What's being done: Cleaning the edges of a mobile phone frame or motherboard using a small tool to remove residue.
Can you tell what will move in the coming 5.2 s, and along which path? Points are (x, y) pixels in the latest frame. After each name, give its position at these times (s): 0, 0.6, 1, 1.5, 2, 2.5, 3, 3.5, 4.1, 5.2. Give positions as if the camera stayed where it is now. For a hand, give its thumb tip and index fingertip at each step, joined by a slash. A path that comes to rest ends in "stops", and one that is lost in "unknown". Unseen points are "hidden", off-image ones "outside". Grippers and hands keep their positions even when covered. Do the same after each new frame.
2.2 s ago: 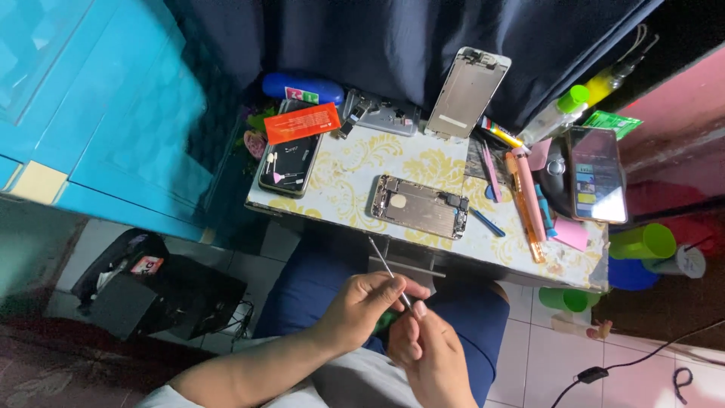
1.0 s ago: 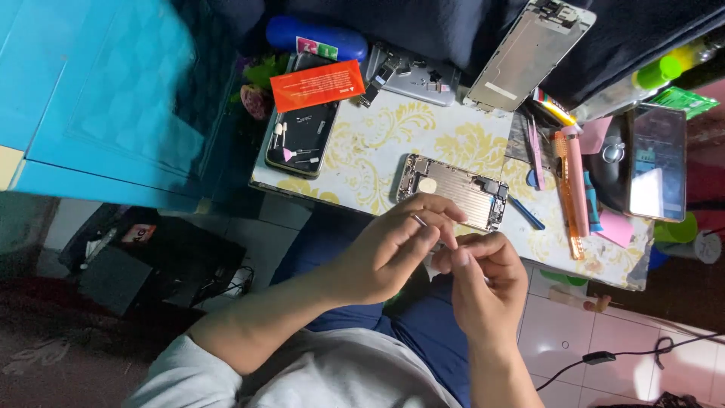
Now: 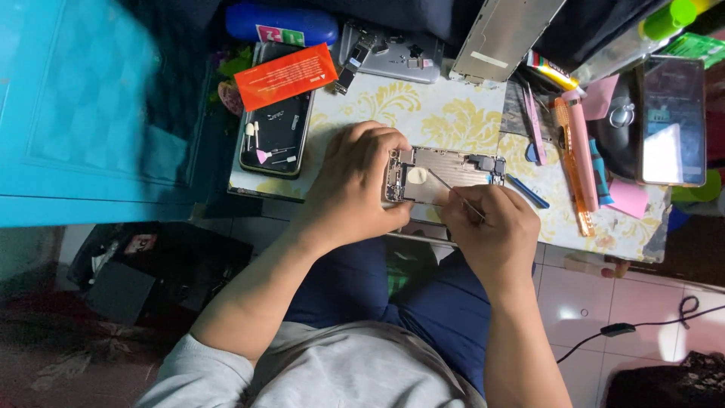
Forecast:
gold phone rear housing with components: (444, 178) (450, 151) (450, 145) stops
thin metal scraping tool: (458, 194) (473, 180) (466, 176) (461, 175) (450, 174) (450, 174) (466, 170) (467, 170) (464, 166) (458, 172)
left hand: (402, 202)/(407, 149) (421, 170)/(423, 131) (426, 162)/(425, 109) (432, 158)/(424, 98) (430, 161)/(420, 119) (432, 158)/(424, 122) (429, 158)/(422, 119) (431, 162)/(428, 123) (428, 157)/(427, 111) (432, 159)/(430, 115)
right hand: (459, 198)/(458, 191) (472, 178)/(473, 172) (472, 178)/(470, 176) (465, 177)/(464, 181) (454, 188)/(454, 188) (455, 190)/(453, 193) (469, 177)/(469, 181) (479, 176)/(470, 173) (473, 179)/(470, 180) (464, 184)/(464, 190)

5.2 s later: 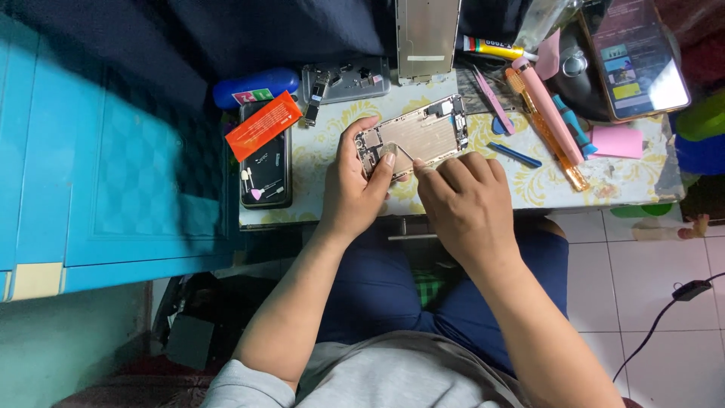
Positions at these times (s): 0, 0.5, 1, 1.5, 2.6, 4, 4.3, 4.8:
thin metal scraping tool: (412, 161) (409, 169) (423, 164) (454, 152) (412, 149) (417, 156) stops
left hand: (387, 156)/(375, 120) (386, 157)/(374, 123) (388, 158)/(377, 122) (384, 157)/(371, 127) (379, 141)/(364, 118) (372, 138)/(361, 125) (371, 137)/(363, 128) (374, 139)/(368, 136)
right hand: (421, 170)/(423, 175) (416, 183)/(418, 188) (434, 170)/(430, 176) (461, 157)/(458, 160) (417, 158)/(418, 157) (422, 166)/(425, 159) stops

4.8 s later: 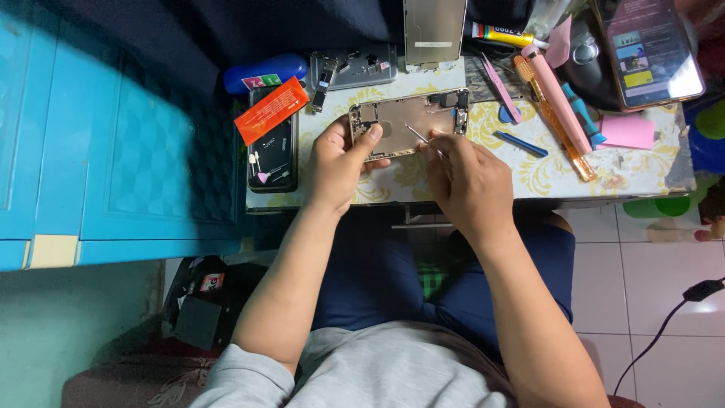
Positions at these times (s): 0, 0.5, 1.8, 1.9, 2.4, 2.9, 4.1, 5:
gold phone rear housing with components: (409, 125) (427, 142) (415, 125) (416, 125) (415, 124) (414, 124) stops
thin metal scraping tool: (426, 141) (483, 191) (406, 133) (407, 133) (406, 135) (406, 139) (403, 139) (400, 135)
left hand: (379, 126)/(373, 123) (393, 157)/(388, 173) (391, 122)/(378, 157) (391, 121)/(383, 158) (380, 121)/(383, 141) (374, 120)/(375, 139) (374, 121)/(379, 132) (375, 118)/(382, 127)
right hand: (429, 149)/(433, 145) (491, 192)/(487, 198) (419, 152)/(411, 139) (420, 150)/(412, 138) (416, 151)/(409, 138) (417, 153)/(408, 143) (418, 152)/(407, 142) (417, 150)/(403, 138)

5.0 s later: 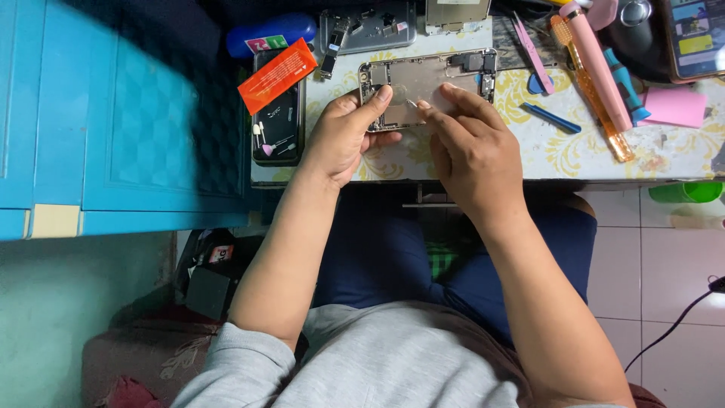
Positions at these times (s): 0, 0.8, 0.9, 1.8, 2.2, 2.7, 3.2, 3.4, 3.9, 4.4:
gold phone rear housing with components: (427, 91) (428, 91) (428, 90) (428, 88) (429, 89) (432, 89) (433, 92) (434, 100) (430, 121) (442, 122)
thin metal scraping tool: (416, 105) (416, 105) (416, 104) (420, 108) (421, 108) (422, 108) (423, 104) (423, 103) (426, 107) (439, 96)
left hand: (389, 85)/(396, 96) (393, 87)/(398, 96) (393, 90)/(397, 98) (393, 84)/(397, 98) (392, 93)/(398, 98) (394, 93)/(399, 98) (399, 96)/(377, 127) (396, 102)/(376, 129) (417, 127)/(410, 98) (424, 114)/(416, 62)
right hand: (434, 122)/(419, 108) (436, 117)/(420, 112) (434, 116)/(420, 111) (435, 122)/(427, 117) (436, 121)/(425, 107) (437, 118)/(435, 118) (437, 114)/(433, 112) (432, 114)/(434, 112) (451, 90)/(426, 96) (472, 74)/(450, 97)

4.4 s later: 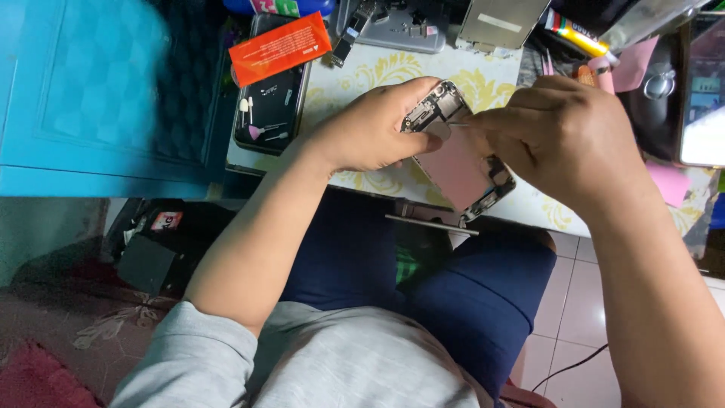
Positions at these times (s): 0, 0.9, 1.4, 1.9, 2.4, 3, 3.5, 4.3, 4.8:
gold phone rear housing with components: (457, 151) (452, 138) (451, 146) (463, 124) (464, 124) (459, 130) (442, 141) (436, 108) (396, 62)
thin metal scraping tool: (462, 125) (475, 107) (483, 102) (490, 96) (488, 118) (492, 114) (488, 124) (489, 117) (449, 103)
left hand: (442, 139)/(442, 78) (461, 101)/(484, 61) (460, 99)/(477, 57) (462, 96)/(465, 80) (462, 93)/(460, 89) (456, 101)/(452, 99) (456, 108)/(464, 92) (406, 80)/(418, 27) (425, 84)/(403, 91)
right hand: (503, 111)/(475, 129) (507, 109)/(486, 106) (491, 107)/(478, 106) (502, 116)/(495, 106) (502, 136)/(495, 142) (499, 132)/(495, 140) (515, 125)/(499, 128) (510, 131)/(495, 123) (465, 114)/(458, 109)

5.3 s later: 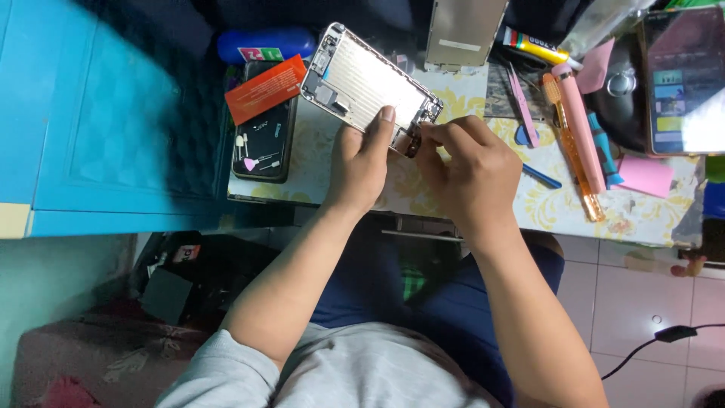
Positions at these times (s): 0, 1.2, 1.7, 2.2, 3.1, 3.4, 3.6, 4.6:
gold phone rear housing with components: (372, 91) (374, 94) (385, 97) (392, 94) (416, 92) (416, 106) (418, 108) (427, 108)
thin metal scraping tool: (418, 127) (413, 137) (414, 138) (413, 137) (413, 128) (407, 127) (407, 127) (452, 108)
left hand: (391, 105)/(390, 102) (380, 115)/(381, 135) (392, 115)/(400, 96) (392, 113)/(395, 88) (367, 96)/(410, 99) (383, 97)/(409, 122) (387, 101)/(403, 101) (398, 112)/(401, 95)
right hand: (434, 130)/(428, 138) (428, 145)/(424, 145) (432, 147)/(425, 147) (429, 145)/(422, 145) (428, 138)/(420, 133) (430, 136)/(417, 136) (432, 135)/(413, 142) (439, 107)/(440, 121)

